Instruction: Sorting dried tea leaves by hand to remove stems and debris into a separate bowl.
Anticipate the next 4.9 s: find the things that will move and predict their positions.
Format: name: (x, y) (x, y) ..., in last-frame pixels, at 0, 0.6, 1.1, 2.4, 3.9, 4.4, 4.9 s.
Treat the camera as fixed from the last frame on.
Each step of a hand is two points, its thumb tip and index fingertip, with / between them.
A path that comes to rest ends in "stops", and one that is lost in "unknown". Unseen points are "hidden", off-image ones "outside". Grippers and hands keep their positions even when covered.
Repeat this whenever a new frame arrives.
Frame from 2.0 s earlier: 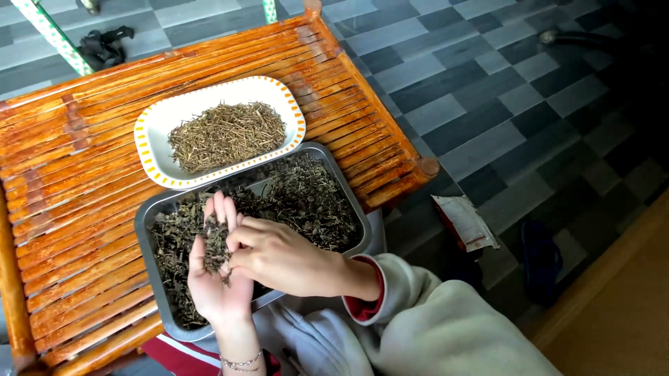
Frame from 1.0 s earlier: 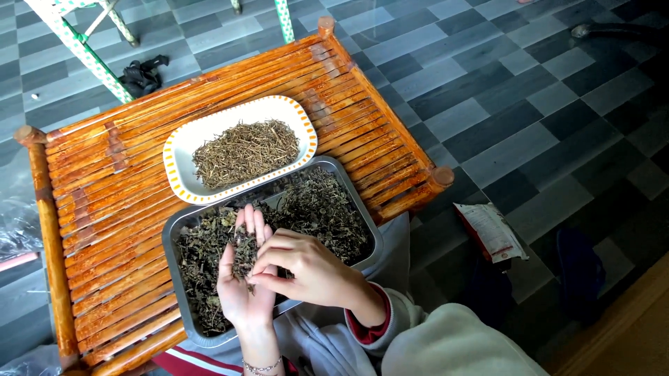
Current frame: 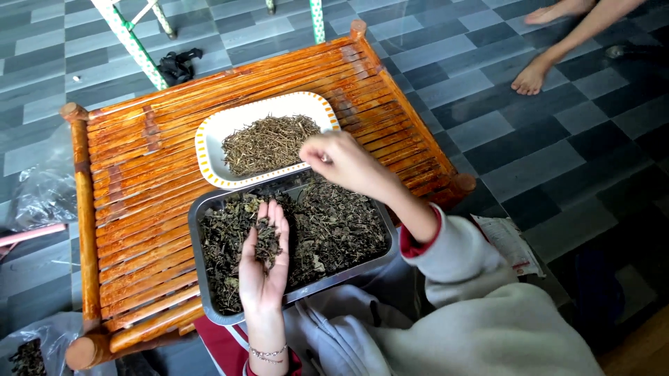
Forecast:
left hand: (255, 231)/(263, 207) (250, 229)/(259, 205) (256, 232)/(266, 206) (250, 232)/(261, 205) (242, 240)/(259, 207) (241, 238)/(259, 205) (258, 232)/(255, 207)
right hand: (305, 161)/(310, 170) (282, 262)/(275, 235) (275, 260)/(269, 251) (273, 256)/(269, 255) (270, 268)/(268, 258) stops

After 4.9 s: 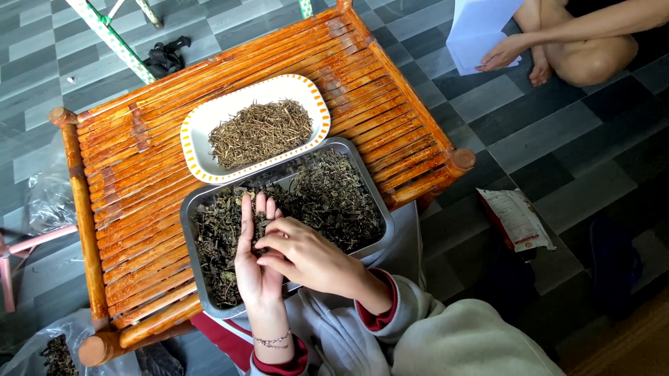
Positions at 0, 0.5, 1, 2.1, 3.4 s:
left hand: (250, 226)/(247, 200) (234, 231)/(251, 199) (242, 228)/(252, 198) (249, 224)/(247, 200) (270, 212)/(269, 185)
right hand: (261, 261)/(259, 248) (263, 260)/(259, 246) (263, 261)/(259, 247) (491, 105)/(496, 91) (294, 226)/(294, 204)

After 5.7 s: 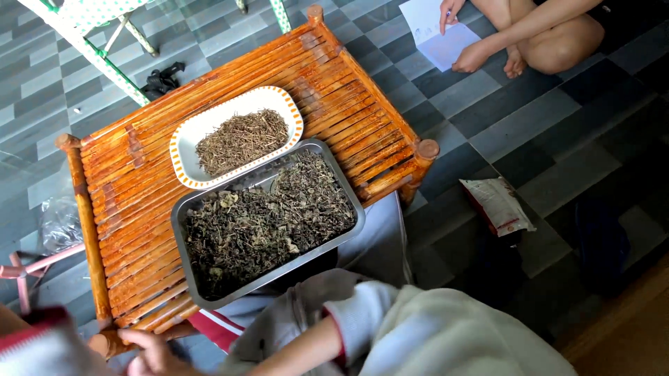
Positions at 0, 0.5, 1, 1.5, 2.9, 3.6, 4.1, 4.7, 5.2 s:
handful of dried tea leaves: hidden hidden hidden hidden (242, 214) (236, 223) (239, 223) (248, 222) (253, 222)

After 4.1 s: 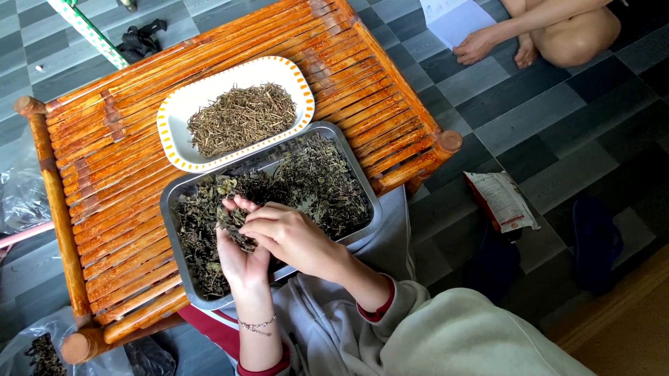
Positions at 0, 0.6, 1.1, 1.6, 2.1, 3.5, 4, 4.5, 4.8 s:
handful of dried tea leaves: (236, 225) (247, 225) (253, 225) stops
left hand: (229, 217)/(228, 202) (231, 214)/(240, 188) (237, 210)/(251, 182) (243, 210)/(255, 183) (238, 213)/(250, 186) (232, 208)/(245, 182) (232, 209)/(245, 182) (239, 208)/(251, 183) (239, 209)/(252, 184)
right hand: (248, 232)/(240, 232) (271, 205)/(260, 200) (270, 206)/(259, 201) (254, 227)/(245, 222) (262, 204)/(259, 205) (259, 225)/(252, 221) (264, 226)/(260, 223) (270, 231)/(265, 223) (266, 224)/(265, 220)

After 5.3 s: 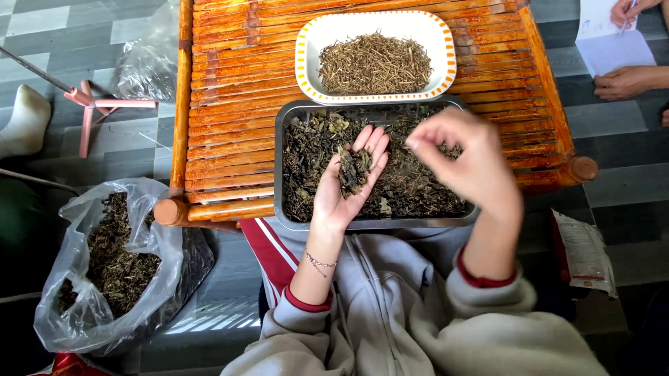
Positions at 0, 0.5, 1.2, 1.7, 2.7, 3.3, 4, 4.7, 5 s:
left hand: (348, 149)/(368, 127) (345, 148)/(368, 126) (357, 150)/(376, 129) (355, 150)/(375, 130) (351, 152)/(364, 134) (344, 153)/(357, 133) (345, 152)/(356, 133) stops
right hand: (415, 143)/(411, 141) (406, 88)/(397, 84) (380, 175)/(382, 172) (393, 169)/(392, 169) (399, 162)/(402, 162) (393, 167)/(395, 159) (393, 162)/(393, 163) stops

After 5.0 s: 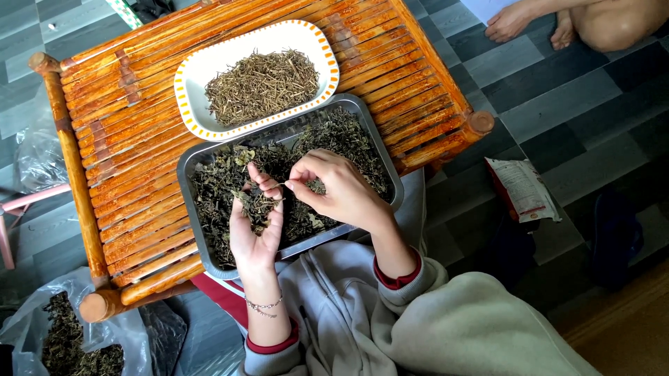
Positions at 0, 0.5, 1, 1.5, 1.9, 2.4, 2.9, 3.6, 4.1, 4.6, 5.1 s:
left hand: (249, 188)/(251, 165) (245, 191)/(246, 168) (245, 190)/(246, 168) (243, 192)/(246, 167) (237, 191)/(249, 164) (234, 189)/(246, 159) (241, 189)/(249, 159) (236, 189)/(245, 159) (226, 189)/(236, 157) (234, 189)/(240, 157) (237, 190)/(244, 157)
right hand: (292, 185)/(294, 186) (293, 187)/(295, 187) (295, 186)/(299, 187) (301, 185)/(300, 189) (305, 75)/(309, 95) (272, 178)/(274, 177) (276, 203)/(265, 203) (289, 177)/(280, 175) (271, 104)/(263, 108) (268, 217)/(259, 211) (271, 190)/(269, 189)

